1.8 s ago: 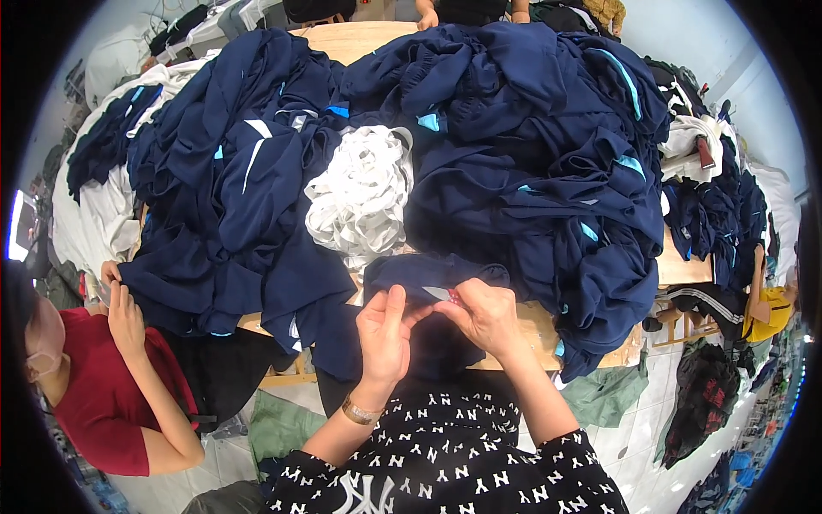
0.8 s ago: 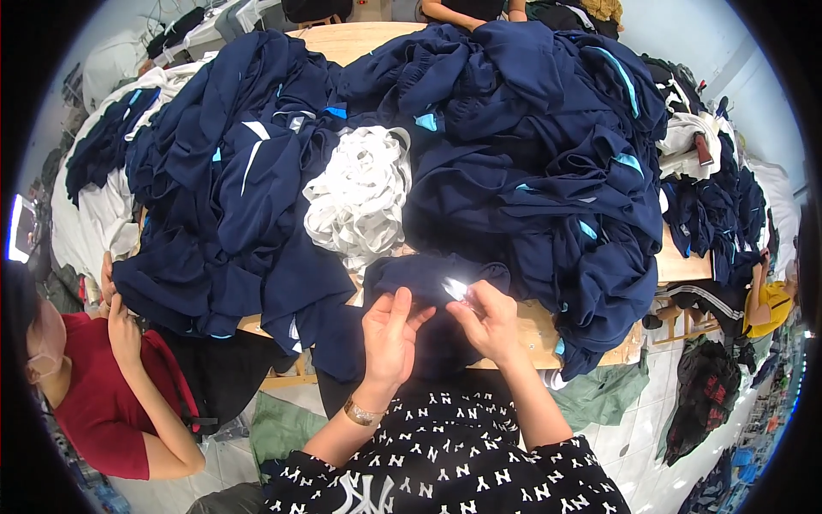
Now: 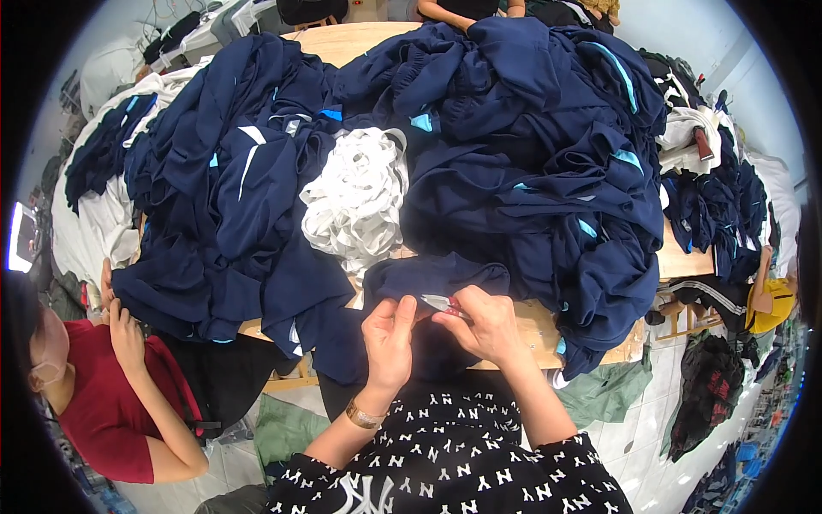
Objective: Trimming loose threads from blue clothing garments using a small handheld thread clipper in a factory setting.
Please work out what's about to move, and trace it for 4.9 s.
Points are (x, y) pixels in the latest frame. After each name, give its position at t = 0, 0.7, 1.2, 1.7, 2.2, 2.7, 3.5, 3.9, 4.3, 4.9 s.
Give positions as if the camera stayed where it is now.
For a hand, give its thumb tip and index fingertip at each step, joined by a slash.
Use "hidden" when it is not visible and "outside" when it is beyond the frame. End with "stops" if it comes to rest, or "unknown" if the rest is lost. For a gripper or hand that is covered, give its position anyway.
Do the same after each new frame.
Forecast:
red-handled thread clipper: (446, 305) (442, 307) (444, 307) (480, 281) (462, 293) (473, 282) (465, 283) (468, 282) (462, 281) (459, 293)
left hand: (403, 299)/(419, 304) (400, 303)/(413, 309) (400, 303)/(413, 306) (403, 301)/(415, 306) (422, 310)/(419, 308) (418, 303)/(422, 317) (416, 297)/(425, 300) (411, 295)/(426, 300) (407, 297)/(419, 307) (395, 284)/(409, 277)
right hand: (437, 319)/(458, 309) (434, 320)/(456, 312) (434, 321)/(457, 312) (443, 293)/(449, 292) (439, 299)/(443, 297) (441, 292)/(439, 298) (439, 298)/(440, 300) (440, 294)/(442, 295) (439, 293)/(439, 293) (441, 299)/(456, 295)

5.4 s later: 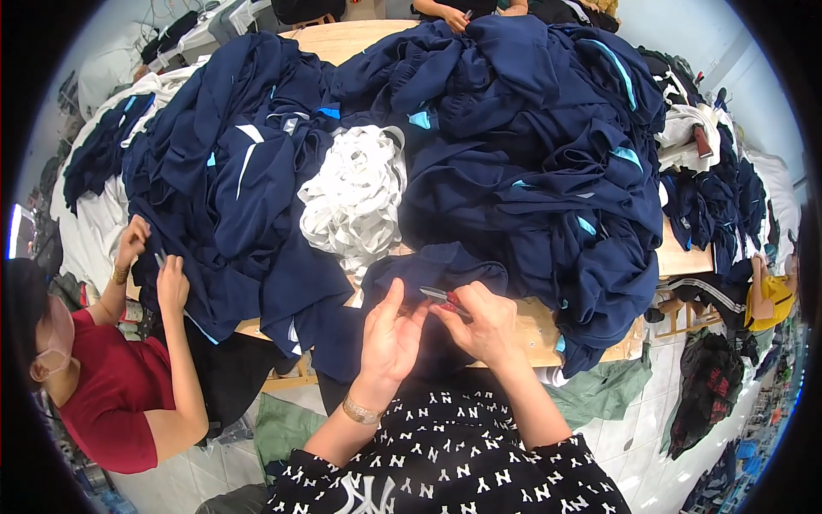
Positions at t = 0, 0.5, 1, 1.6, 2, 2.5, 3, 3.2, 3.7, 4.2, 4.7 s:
red-handled thread clipper: (444, 297) (446, 299) (467, 290) (443, 297) (443, 295) (435, 278) (415, 344) (413, 388) (454, 286) stops
left hand: (393, 283)/(409, 278) (395, 286)/(416, 284) (386, 282)/(411, 278) (384, 284)/(412, 286) (390, 288)/(415, 290) (408, 296)/(416, 283) (404, 294)/(411, 290) (394, 281)/(409, 274) (394, 278)/(408, 270) (399, 283)/(414, 274) (406, 287)/(416, 277)
right hand: (435, 307)/(460, 307) (435, 308)/(459, 307) (447, 298)/(466, 295) (436, 309)/(459, 303) (438, 305)/(462, 300) (430, 281)/(432, 268) (419, 332)/(414, 311) (417, 370)/(409, 348) (440, 301)/(470, 296) stops

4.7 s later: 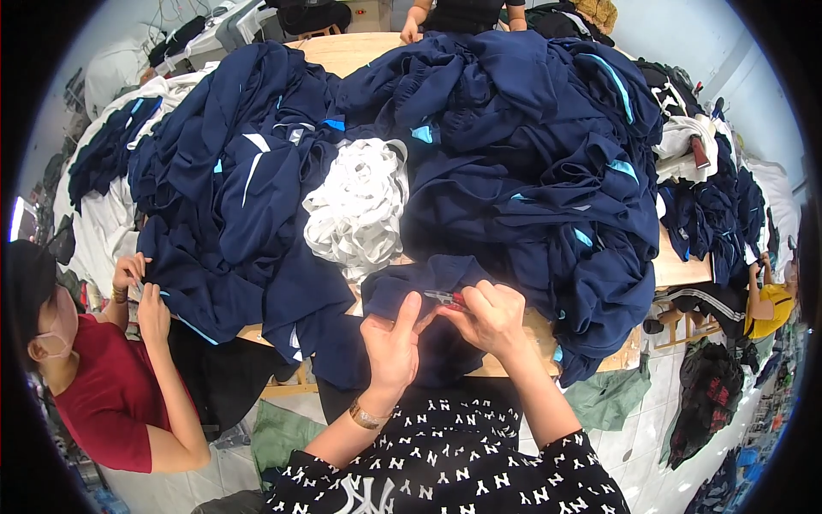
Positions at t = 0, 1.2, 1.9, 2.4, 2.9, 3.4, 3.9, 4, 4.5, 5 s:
red-handled thread clipper: (448, 298) (476, 262) (461, 274) (465, 272) (459, 274) (445, 300) (442, 300) (443, 300) (461, 301) (457, 287)
left hand: (407, 295)/(416, 286) (401, 290)/(409, 282) (402, 288)/(418, 284) (401, 288)/(411, 283) (400, 288)/(411, 281) (390, 281)/(407, 279) (397, 283)/(413, 282) (398, 283)/(414, 282) (401, 286)/(413, 285) (405, 289)/(413, 282)
right hand: (439, 311)/(469, 307) (447, 281)/(449, 284) (440, 285)/(439, 290) (444, 285)/(442, 292) (440, 286)/(439, 290) (435, 312)/(456, 302) (436, 312)/(459, 301) (437, 312)/(459, 302) (430, 304)/(449, 285) (441, 288)/(434, 283)

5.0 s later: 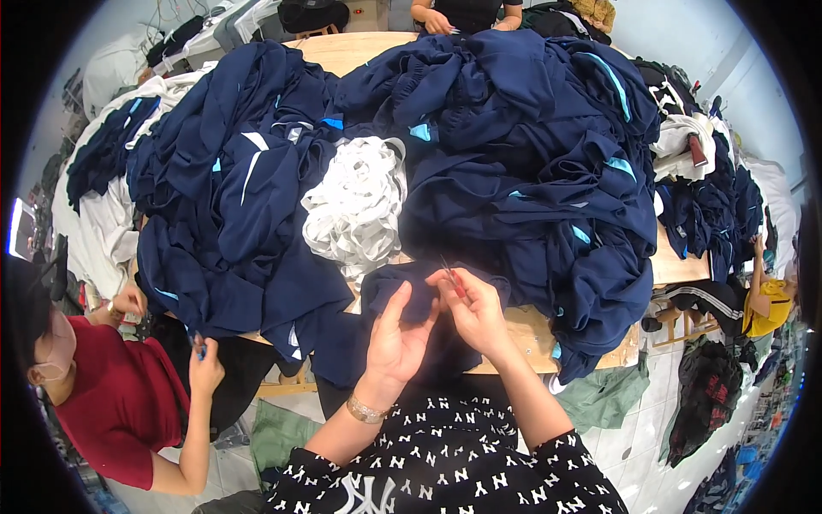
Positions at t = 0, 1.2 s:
right hand: (440, 285)/(433, 280) (446, 295)/(461, 294)

